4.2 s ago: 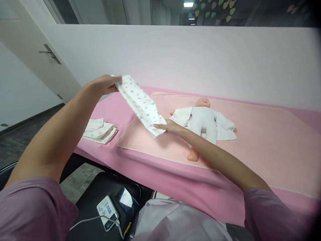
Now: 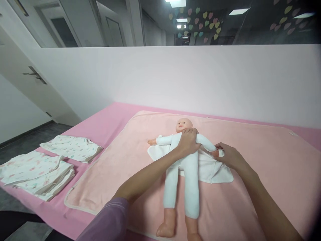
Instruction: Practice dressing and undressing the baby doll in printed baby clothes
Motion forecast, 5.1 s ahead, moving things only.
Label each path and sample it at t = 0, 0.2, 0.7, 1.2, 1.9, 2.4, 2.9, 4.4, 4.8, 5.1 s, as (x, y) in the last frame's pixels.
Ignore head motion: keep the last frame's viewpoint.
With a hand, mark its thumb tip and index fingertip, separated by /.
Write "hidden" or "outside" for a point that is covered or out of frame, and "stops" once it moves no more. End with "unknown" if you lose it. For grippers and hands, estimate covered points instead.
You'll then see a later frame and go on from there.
baby doll with white cloth body: (184, 153) (184, 152) (182, 152) (186, 153) (239, 152) (304, 172) (306, 176) stops
white baby shirt with green print: (210, 167) (210, 167) (211, 167) (220, 175) (220, 175) (220, 175) (220, 175) (185, 199) (185, 187) (184, 177)
left hand: (198, 143)/(198, 137) (198, 143)/(197, 137) (196, 141)/(196, 134) (194, 142)/(194, 135) (214, 143)/(205, 136) (275, 158)/(257, 148) (180, 155)/(177, 154) (164, 167)/(163, 162) (162, 148)/(157, 147) (162, 146)/(161, 142)
right hand: (214, 154)/(215, 151) (216, 156)/(216, 150) (223, 155)/(228, 155) (218, 157)/(217, 148) (266, 145)/(267, 145) outside (278, 185)/(274, 173) (220, 198)/(215, 186) (221, 165)/(226, 165) (216, 160)/(218, 156)

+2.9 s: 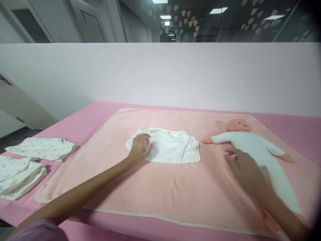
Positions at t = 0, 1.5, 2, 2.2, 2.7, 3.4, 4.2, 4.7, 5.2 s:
white baby shirt with green print: (167, 147) (141, 174) (152, 169) (154, 162) (153, 158) (148, 153) (148, 158) (147, 163) (160, 159)
left hand: (152, 144)/(150, 144) (135, 155)/(136, 152) (136, 140)/(133, 140) (138, 139)/(138, 135) (158, 140)/(159, 139) (134, 173)/(135, 172) (129, 173)/(134, 175) (129, 156)/(132, 152) unknown
right hand: (228, 158)/(227, 150) (177, 173)/(176, 165) (188, 149)/(193, 149) (186, 146)/(188, 143) (165, 142)/(168, 142) (171, 183)/(170, 187) (147, 168)/(154, 171) (177, 157)/(182, 156) (193, 148)/(200, 149)

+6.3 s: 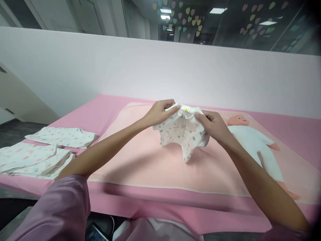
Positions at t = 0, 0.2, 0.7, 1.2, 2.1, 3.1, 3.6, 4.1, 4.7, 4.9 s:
white baby shirt with green print: (184, 131) (183, 129) (177, 134) (187, 162) (152, 131) (58, 137) (54, 135) stops
white baby shirt with pink print: (34, 158) (34, 158) (34, 158) (34, 158) (34, 158) (34, 158) (37, 161) (48, 131) (176, 161) (187, 152)
left hand: (181, 106)/(172, 113) (196, 96)/(183, 108) (212, 115)/(202, 89) (231, 140)/(213, 96) (155, 116)/(149, 123) (56, 130)/(50, 130) (26, 152)/(2, 161) (55, 126)/(47, 124) (159, 151)/(160, 150) (165, 123)/(160, 126)
right hand: (194, 114)/(200, 125) (194, 105)/(196, 118) (197, 150)/(195, 113) (197, 216)/(178, 151) (150, 146)/(152, 130) (79, 136)/(82, 133) (95, 172)/(91, 169) (106, 163)/(106, 144) (184, 152)/(180, 155) (203, 129)/(202, 132)

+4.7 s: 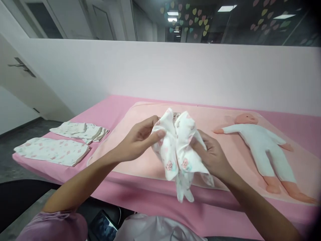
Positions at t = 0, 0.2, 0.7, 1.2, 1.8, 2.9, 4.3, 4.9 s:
white baby shirt with pink print: (179, 149) (191, 145) (187, 145) (175, 138) (174, 137) (171, 135) (179, 140) (179, 141)
left hand: (163, 136)/(164, 137) (169, 117)/(164, 121) (156, 127)/(151, 128) (148, 121)/(145, 119) (178, 132)/(174, 133) (158, 126)/(157, 124) (191, 124)/(190, 128) (195, 130)/(194, 129)
right hand: (186, 140)/(182, 144) (206, 124)/(206, 127) (217, 138)/(219, 139) (212, 132)/(213, 131) (169, 147)/(174, 150) (152, 150)/(148, 142) (203, 149)/(205, 153) (201, 164)/(195, 153)

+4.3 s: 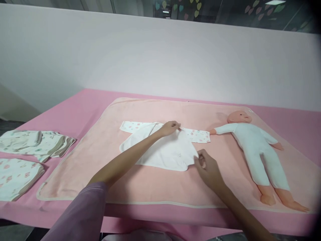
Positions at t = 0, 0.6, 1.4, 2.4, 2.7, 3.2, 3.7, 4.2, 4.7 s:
white baby shirt with pink print: (166, 149) (165, 148) (166, 147) (164, 147) (162, 146) (163, 146) (161, 130) stops
left hand: (180, 126)/(179, 130) (184, 132)/(184, 130) (182, 127)/(181, 124) (133, 123)/(128, 122) (144, 119)/(140, 120) (146, 127)/(143, 129) (145, 118)/(141, 116) (147, 122)/(145, 122) (130, 111)/(128, 109)
right hand: (194, 159)/(196, 163) (191, 178)/(184, 164) (196, 150)/(201, 154) (202, 134)/(209, 135) (192, 126)/(196, 133) (183, 134)/(189, 136) (180, 122)/(185, 120) (178, 122)/(181, 126) unknown

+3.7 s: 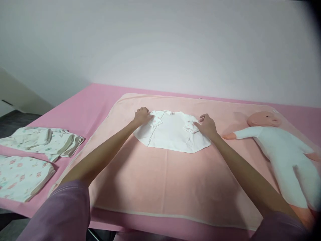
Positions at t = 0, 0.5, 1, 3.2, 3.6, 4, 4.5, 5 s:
baby doll with white cloth body: (280, 146) (280, 146) (280, 146) (282, 148) (240, 133) (181, 120) (178, 125) (179, 126)
white baby shirt with pink print: (172, 131) (172, 131) (172, 132) (172, 132) (172, 132) (172, 132) (172, 132) (158, 136)
left hand: (155, 117)/(150, 114) (157, 121)/(154, 121) (139, 109)/(137, 106) (244, 134)/(243, 131) (213, 120)/(208, 116) (160, 115)/(159, 113) (154, 126)/(155, 121) (161, 122)/(158, 119)
right hand: (194, 123)/(199, 120) (192, 123)/(194, 127) unknown

